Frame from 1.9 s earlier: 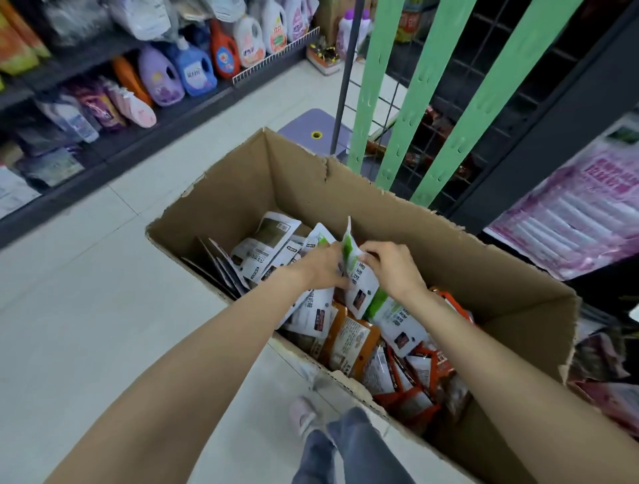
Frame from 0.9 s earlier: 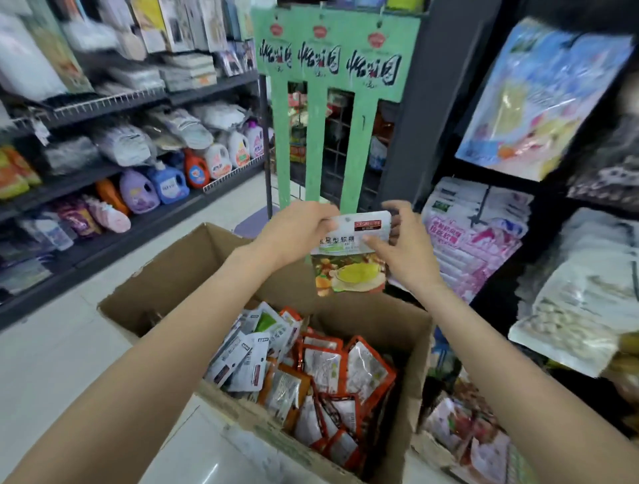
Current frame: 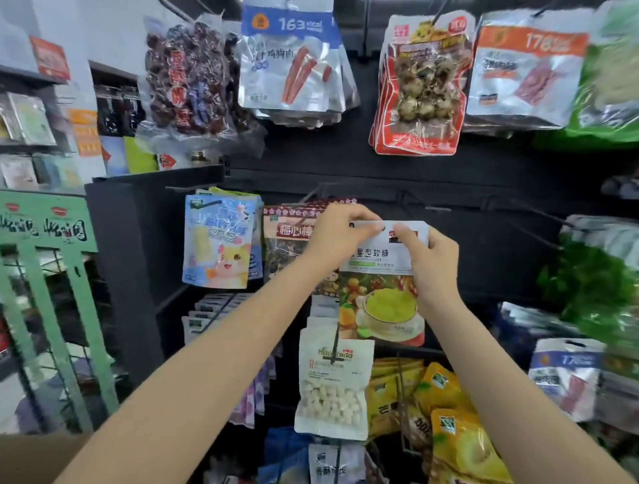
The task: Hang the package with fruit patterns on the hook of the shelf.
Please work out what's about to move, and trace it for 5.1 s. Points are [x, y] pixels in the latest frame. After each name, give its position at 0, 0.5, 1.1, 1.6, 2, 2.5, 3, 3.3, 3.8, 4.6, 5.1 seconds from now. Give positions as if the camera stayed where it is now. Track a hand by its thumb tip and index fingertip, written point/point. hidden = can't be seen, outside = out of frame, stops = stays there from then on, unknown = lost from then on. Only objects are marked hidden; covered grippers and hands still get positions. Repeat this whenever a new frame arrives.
white candy pouch with fruit pattern: [382, 283] [434, 279] [425, 273] [408, 243] [413, 228] stops
white candy pouch with fruit pattern: hidden hidden hidden hidden hidden hidden outside outside outside [401, 313] [429, 278]
left hand: [379, 223]/[381, 224] [433, 224]/[432, 222] [415, 223]/[415, 224] [389, 208]/[396, 211] [388, 229]/[385, 216] [195, 364]/[196, 364] outside outside [5, 392]/[9, 388] [399, 246]/[399, 247] [420, 218]/[418, 219]
right hand: [396, 224]/[393, 240] [448, 228]/[447, 227] [437, 224]/[436, 224] [434, 213]/[423, 209] [408, 248]/[406, 238] [209, 361]/[202, 364] outside outside [31, 394]/[19, 393] [407, 252]/[406, 256] [436, 222]/[429, 229]

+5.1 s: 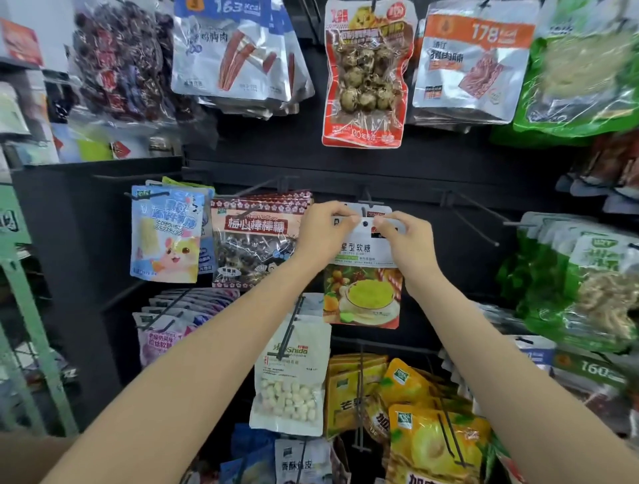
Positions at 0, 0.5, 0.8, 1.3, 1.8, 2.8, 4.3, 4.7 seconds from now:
white candy pouch with fruit pattern: [363, 272] [368, 269] [366, 273] [361, 242] [365, 224] stops
white candy pouch with fruit pattern: hidden hidden hidden hidden hidden outside outside [125, 313]
left hand: [357, 211]/[357, 213] [358, 214]/[360, 217] [356, 216]/[358, 217] [350, 207]/[357, 206] [319, 241]/[321, 235] outside outside [151, 255]/[156, 258]
right hand: [374, 215]/[367, 222] [375, 215]/[369, 220] [372, 216]/[368, 221] [384, 210]/[374, 205] [337, 255]/[331, 254] outside outside [170, 251]/[160, 278]

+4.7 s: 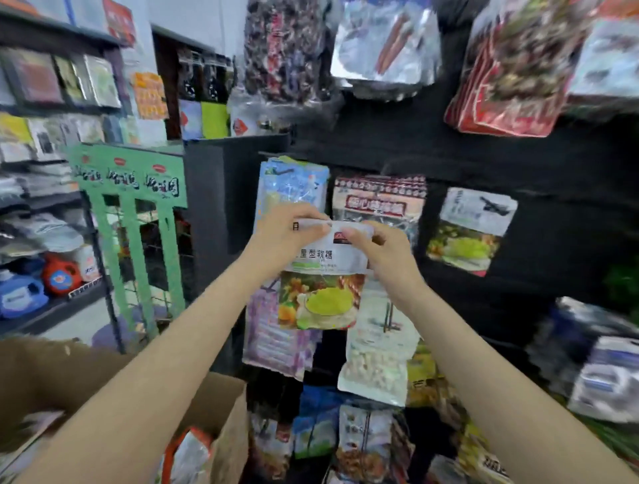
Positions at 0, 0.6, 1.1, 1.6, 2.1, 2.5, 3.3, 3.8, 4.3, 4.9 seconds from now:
white candy pouch with fruit pattern: [323, 274] [489, 261] [493, 263] [475, 236] [480, 235] [484, 225] stops
pink and white candy pouch: hidden hidden hidden hidden hidden hidden [24, 429] [24, 429] [24, 427] [32, 397]
pink and white candy pouch: hidden hidden hidden hidden hidden hidden hidden hidden [99, 440] [72, 427]
left hand: [329, 227]/[330, 230] [512, 201]/[508, 199] [507, 208]/[508, 206] [475, 197]/[476, 197] [463, 199]/[461, 190] [361, 263]/[362, 256] [61, 449]/[27, 436] [49, 461]/[10, 456] [9, 473]/[5, 442] [32, 390]/[12, 401]
right hand: [344, 225]/[342, 247] [527, 204]/[524, 223] [524, 209]/[520, 221] [518, 206]/[503, 201] [514, 206]/[508, 195] [382, 263]/[375, 264] [52, 463]/[93, 427] [79, 459]/[89, 446] [118, 423]/[126, 414] [101, 402]/[86, 401]

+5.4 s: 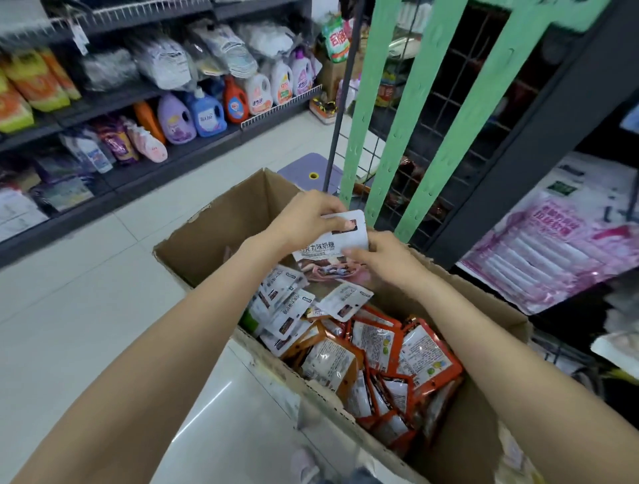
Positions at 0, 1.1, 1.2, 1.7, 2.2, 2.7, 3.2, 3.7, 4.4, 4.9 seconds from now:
pink and white candy pouch: [332, 250] hidden hidden hidden outside outside outside stops
pink and white candy pouch: [342, 300] hidden hidden hidden hidden hidden hidden hidden [334, 292] [402, 288]

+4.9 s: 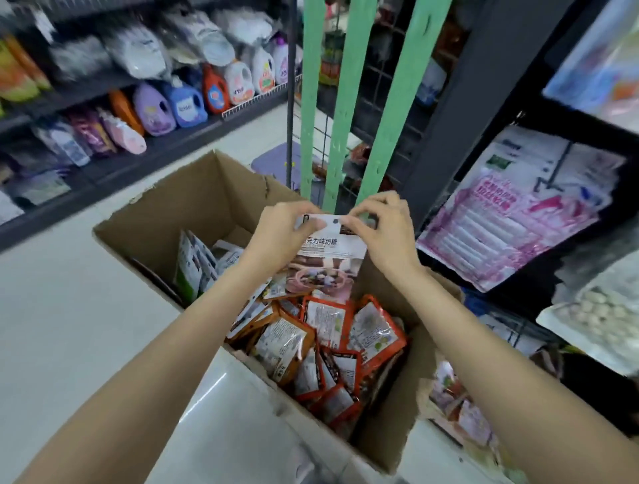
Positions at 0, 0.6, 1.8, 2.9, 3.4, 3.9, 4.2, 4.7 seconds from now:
pink and white candy pouch: [324, 257] outside outside outside stops
left hand: [324, 215]/[323, 218] outside unknown
right hand: [340, 216]/[346, 220] outside unknown

